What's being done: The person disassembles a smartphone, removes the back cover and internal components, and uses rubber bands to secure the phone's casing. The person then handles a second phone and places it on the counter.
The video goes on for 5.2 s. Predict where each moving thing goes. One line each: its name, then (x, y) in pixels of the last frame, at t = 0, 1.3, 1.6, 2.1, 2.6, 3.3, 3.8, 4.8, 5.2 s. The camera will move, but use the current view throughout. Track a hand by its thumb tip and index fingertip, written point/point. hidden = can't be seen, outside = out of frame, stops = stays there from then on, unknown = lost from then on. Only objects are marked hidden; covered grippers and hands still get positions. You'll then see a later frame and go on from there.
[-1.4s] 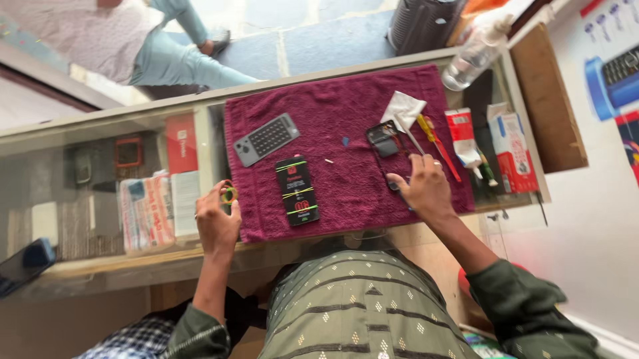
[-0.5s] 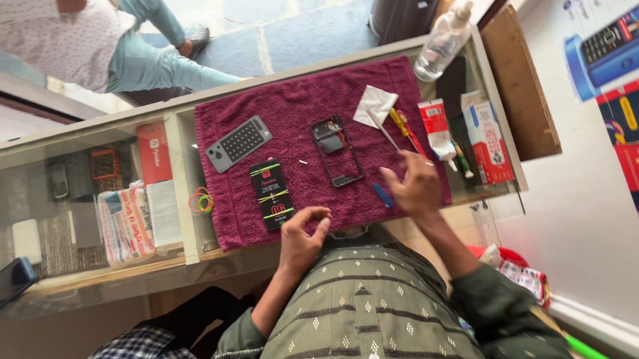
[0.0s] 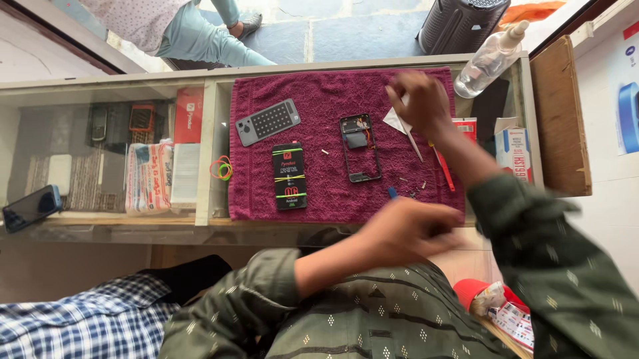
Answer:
black phone mid-frame: (360, 148) (345, 148) (323, 173) (347, 209) (354, 217) (307, 212) (300, 204) (303, 187) (300, 187)
left hand: (462, 241)/(461, 226) (298, 194)/(299, 195) (288, 151)/(311, 139) (308, 162)/(339, 149) (309, 173)/(336, 162) (288, 174)/(311, 157) (281, 175)/(297, 154) (278, 187)/(281, 167) (304, 187)/(291, 175)
right hand: (390, 89)/(397, 91) (364, 151)/(369, 153) (346, 180)/(346, 179) (368, 207)/(367, 210) (365, 203)/(365, 207) (330, 200)/(337, 209) (326, 188)/(330, 189) (329, 175)/(341, 175) (316, 186)/(325, 182)

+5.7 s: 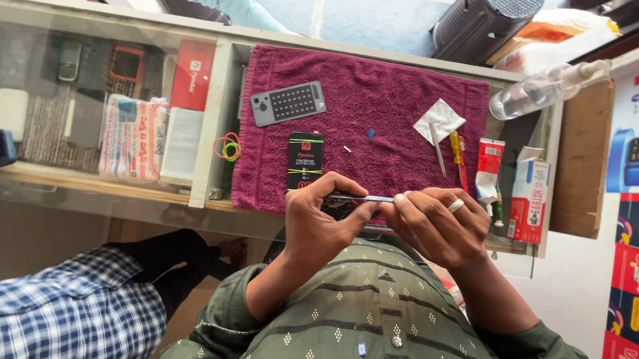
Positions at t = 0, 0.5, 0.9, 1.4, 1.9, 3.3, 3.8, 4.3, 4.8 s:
black phone mid-frame: (377, 207) (369, 204) (369, 205) (361, 210) (361, 208) (377, 170) stops
black phone display wrapped in rubber bands: (305, 167) (305, 167) (305, 167) (305, 167) (305, 167) (305, 167) (304, 167) (316, 172) (357, 187)
left hand: (374, 203)/(363, 194) (373, 200)/(364, 189) (336, 176)/(373, 175) (333, 167)/(365, 168) (331, 156)/(360, 159) (324, 187)/(273, 151) (319, 191)/(274, 151) (321, 193)/(309, 167) (372, 219)/(333, 176)
right hand: (383, 203)/(398, 198) (386, 192)/(394, 188) (385, 187)/(392, 190) (380, 192)/(382, 188) (372, 191)/(375, 193) (401, 175)/(404, 179) (383, 200)/(386, 200) (381, 198)/(384, 198) (373, 192)/(357, 191)

